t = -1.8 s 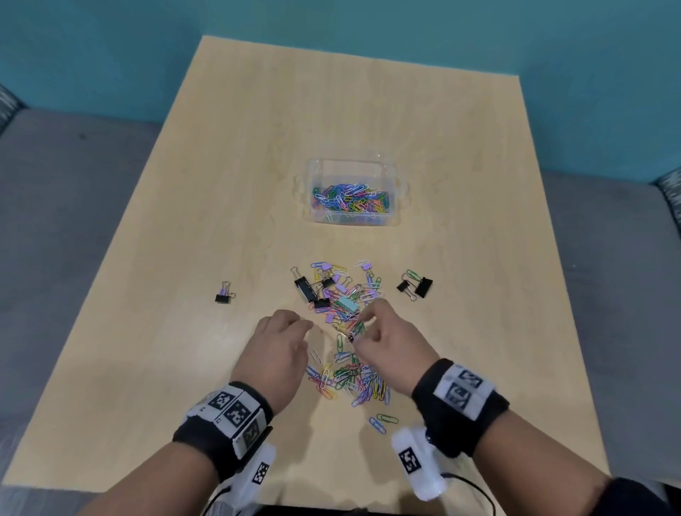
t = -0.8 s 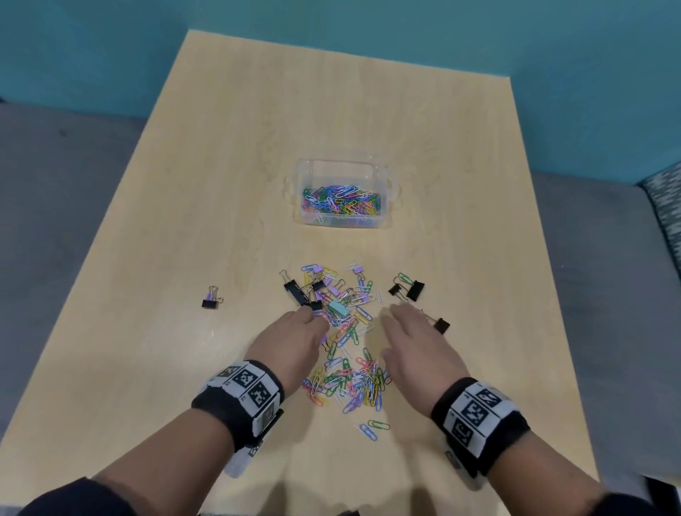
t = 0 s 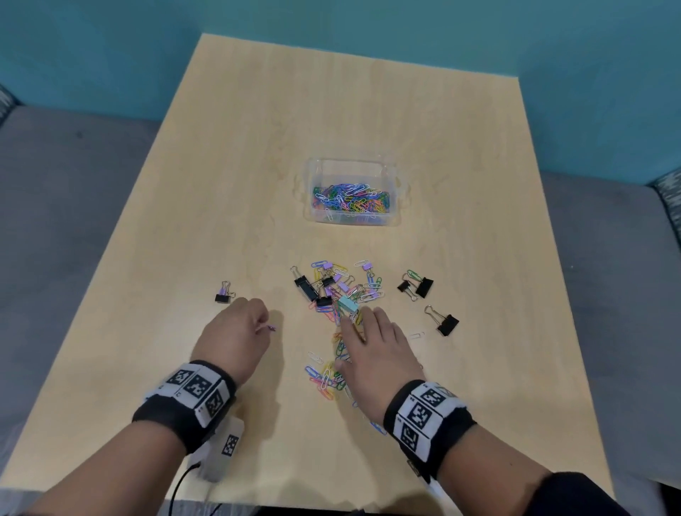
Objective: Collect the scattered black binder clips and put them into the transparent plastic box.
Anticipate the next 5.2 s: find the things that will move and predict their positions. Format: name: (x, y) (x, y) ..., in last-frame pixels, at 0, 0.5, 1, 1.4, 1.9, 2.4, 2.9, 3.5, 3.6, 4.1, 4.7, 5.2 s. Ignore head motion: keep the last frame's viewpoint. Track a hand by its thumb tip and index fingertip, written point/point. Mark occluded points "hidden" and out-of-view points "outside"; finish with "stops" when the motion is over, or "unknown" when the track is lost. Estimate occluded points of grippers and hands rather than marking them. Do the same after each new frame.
teal binder clip: (348, 305) (348, 305) (348, 305) (348, 305) (347, 299) (323, 311) (286, 313) hidden hidden hidden hidden hidden
wide black binder clip: (309, 290) (309, 290) (309, 290) (309, 290) (309, 290) (309, 290) (309, 290) (298, 288) (293, 289) (283, 279) stops
medium black binder clip: (325, 301) (325, 301) (325, 301) (325, 301) (325, 301) (325, 301) (325, 301) (304, 296) (301, 296) hidden hidden (301, 305)
small black binder clip: (328, 282) (328, 282) (328, 282) (328, 282) (328, 282) (328, 282) (328, 282) (328, 282) (310, 276) (307, 275) (300, 266) (300, 266)
small purple binder clip: hidden hidden hidden hidden hidden hidden hidden (322, 285) (322, 285) (322, 291) (324, 328) (321, 328)
bunch of colored paper clips: (332, 372) (322, 383) (319, 379) (320, 388) (352, 372) (352, 372) (340, 376) (327, 382) (327, 382) (327, 382) (325, 374) (342, 370)
left hand: (258, 330)/(261, 331) (298, 347)/(310, 337) (289, 345)/(304, 344) (290, 340)/(309, 327) (313, 350)/(334, 314) (288, 350)/(313, 321) (268, 339)/(274, 334) (276, 334)/(290, 306) (270, 335)/(284, 305) (291, 330)/(303, 305) (305, 328)/(322, 323) (295, 354)/(314, 337)
right hand: (341, 362)/(351, 322) (326, 377)/(332, 332) (316, 359)/(317, 311) (321, 394)/(322, 345) (353, 344)/(362, 302) (390, 335)/(379, 309) (362, 350)/(350, 325) (319, 337)/(328, 293) (325, 342)/(334, 298) (318, 346)/(329, 304) (338, 384)/(337, 357) (340, 393)/(338, 352)

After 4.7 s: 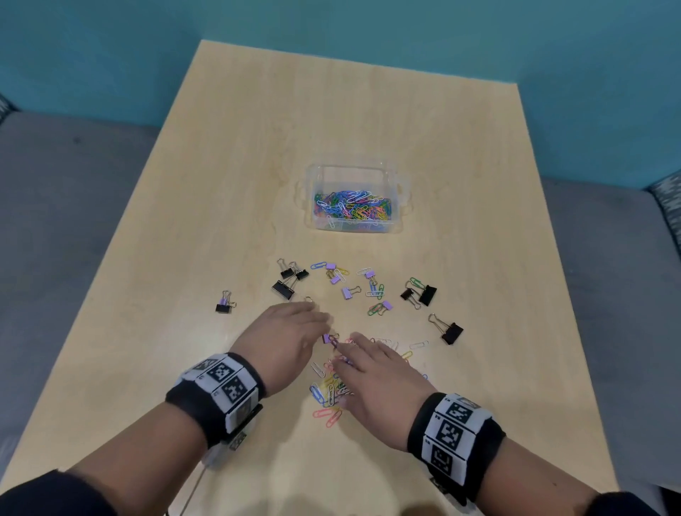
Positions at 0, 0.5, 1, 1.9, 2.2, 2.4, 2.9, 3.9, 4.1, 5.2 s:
small purple binder clip: (327, 338) (324, 338) hidden hidden (297, 340) stops
small purple binder clip: (348, 294) (348, 294) (348, 294) (348, 294) (348, 294) (348, 294) (348, 294) (329, 293) hidden hidden
bunch of colored paper clips: (331, 389) (354, 391) (354, 391) (354, 391) (354, 391) (354, 391) (354, 391) (357, 371) (357, 380) (357, 380)
left hand: (308, 339)/(325, 333) (298, 365)/(317, 348) (300, 358)/(312, 337) (332, 372)/(349, 344) (345, 367)/(360, 346) (346, 368)/(365, 340) (348, 359)/(361, 334) (337, 347)/(333, 316) (334, 333)/(322, 308) (327, 279)/(342, 257)
right hand: (342, 396)/(340, 367) (345, 405)/(341, 362) (346, 358)/(355, 320) (375, 368)/(380, 338) (385, 359)/(371, 318) (388, 351)/(371, 312) (420, 326)/(396, 308) (370, 372)/(366, 335) (364, 345)/(360, 310) (360, 361)/(349, 326)

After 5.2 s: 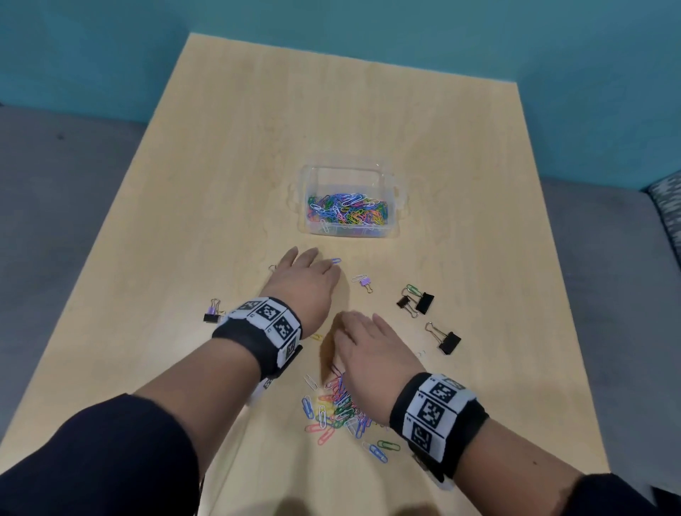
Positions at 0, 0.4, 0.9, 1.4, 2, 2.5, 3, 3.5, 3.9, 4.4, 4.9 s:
bunch of colored paper clips: (336, 407) (336, 407) (336, 407) (335, 441) (367, 414) (377, 405) (363, 401) (364, 367) (367, 374) stops
left hand: (320, 287)/(337, 263) (326, 340)/(336, 315) (320, 405)/(326, 376) (288, 430)/(297, 407) (333, 412)/(341, 377) (332, 445)/(343, 434) (324, 417)/(319, 412) (349, 388)/(358, 355) (334, 369)/(343, 367) (341, 357)/(343, 350) (345, 197)/(346, 186)
right hand: (354, 374)/(343, 336) (365, 338)/(364, 305) (334, 350)/(329, 309) (316, 385)/(319, 335) (380, 411)/(378, 368) (375, 456)/(365, 447) (393, 425)/(383, 409) (373, 386)/(362, 354) (392, 371)/(381, 364) (397, 360)/(396, 353) (376, 198)/(373, 190)

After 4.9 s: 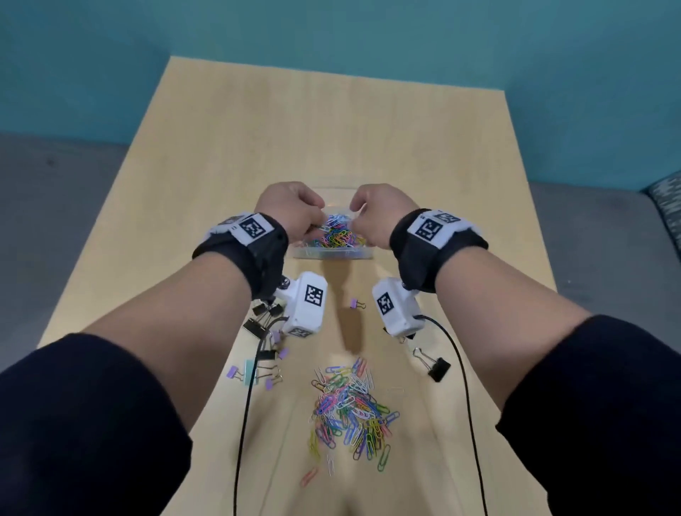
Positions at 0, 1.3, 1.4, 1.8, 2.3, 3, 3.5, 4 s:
bunch of colored paper clips: (350, 410) (345, 422) (345, 418) (345, 418) (348, 425) (348, 425) (343, 405) (353, 404)
left hand: (323, 222)/(322, 212) (335, 441)/(341, 401) (329, 430)/(336, 407) (319, 413)/(328, 412) (313, 382)/(312, 378) (298, 226)/(304, 217) (323, 457)/(340, 453) (336, 442)/(338, 379)
right hand: (355, 221)/(352, 213) (364, 438)/(350, 407) (373, 434)/(355, 414) (380, 421)/(372, 417) (381, 378)/(384, 379) (382, 233)/(375, 229) (355, 464)/(338, 470) (364, 440)/(372, 377)

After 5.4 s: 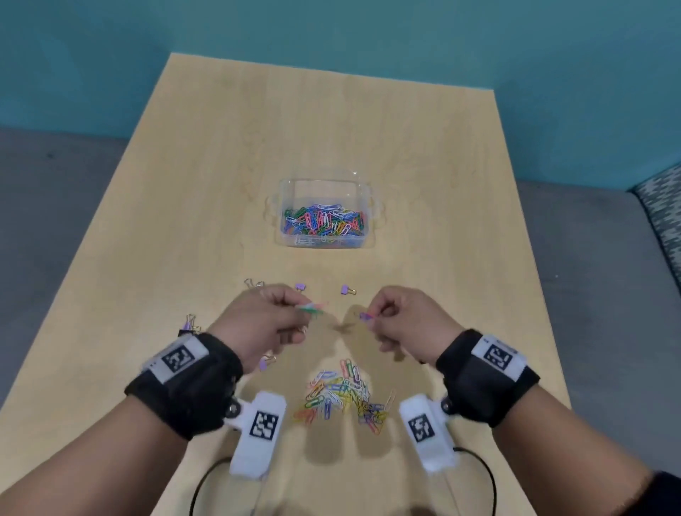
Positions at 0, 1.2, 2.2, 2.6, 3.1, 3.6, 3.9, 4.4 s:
bunch of colored paper clips: (343, 394) (334, 378) (340, 384) (342, 389) (340, 385) (340, 385) (343, 388) (341, 405)
left hand: (311, 322)/(309, 315) (311, 389)/(315, 386) (316, 378)/(326, 375) (313, 394)/(318, 392) (304, 231)/(298, 221) (300, 245)/(303, 235) (314, 396)/(326, 373) (292, 445)/(309, 444)
right hand: (373, 325)/(374, 323) (355, 396)/(352, 397) (373, 384)/(354, 374) (370, 387)/(363, 384) (365, 239)/(365, 231) (368, 263)/(358, 258) (379, 380)/(357, 342) (394, 455)/(377, 448)

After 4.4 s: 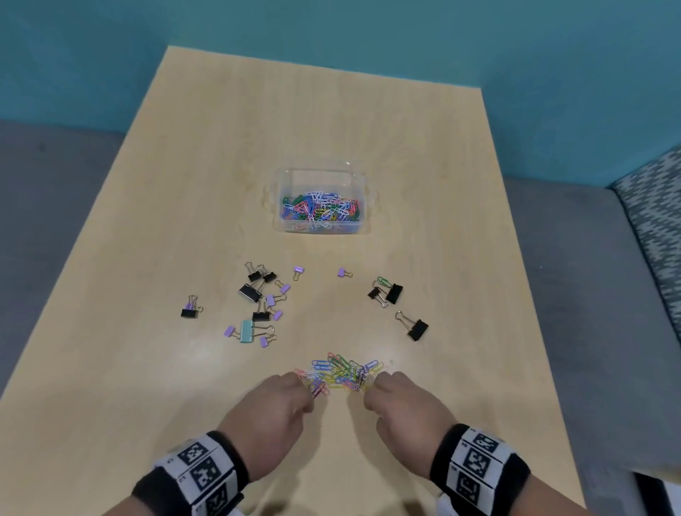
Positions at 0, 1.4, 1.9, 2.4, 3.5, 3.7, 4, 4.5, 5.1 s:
bunch of colored paper clips: (340, 375) (342, 356) (339, 352) (339, 352) (337, 352) (339, 353) (341, 350) (344, 352) (342, 344)
left hand: (294, 413)/(310, 413) (316, 360)/(315, 363) (304, 258)/(301, 258) (297, 263)/(301, 262) (325, 356)/(328, 346) (327, 356)/(333, 345) (330, 351)/(334, 345) (325, 354)/(318, 362) (304, 191)/(298, 196)
right hand: (390, 421)/(374, 417) (365, 357)/(361, 360) (362, 254)/(364, 251) (376, 256)/(372, 259) (350, 357)/(345, 348) (354, 354)/(351, 352) (353, 351)/(351, 349) (360, 357)/(360, 359) (352, 190)/(357, 187)

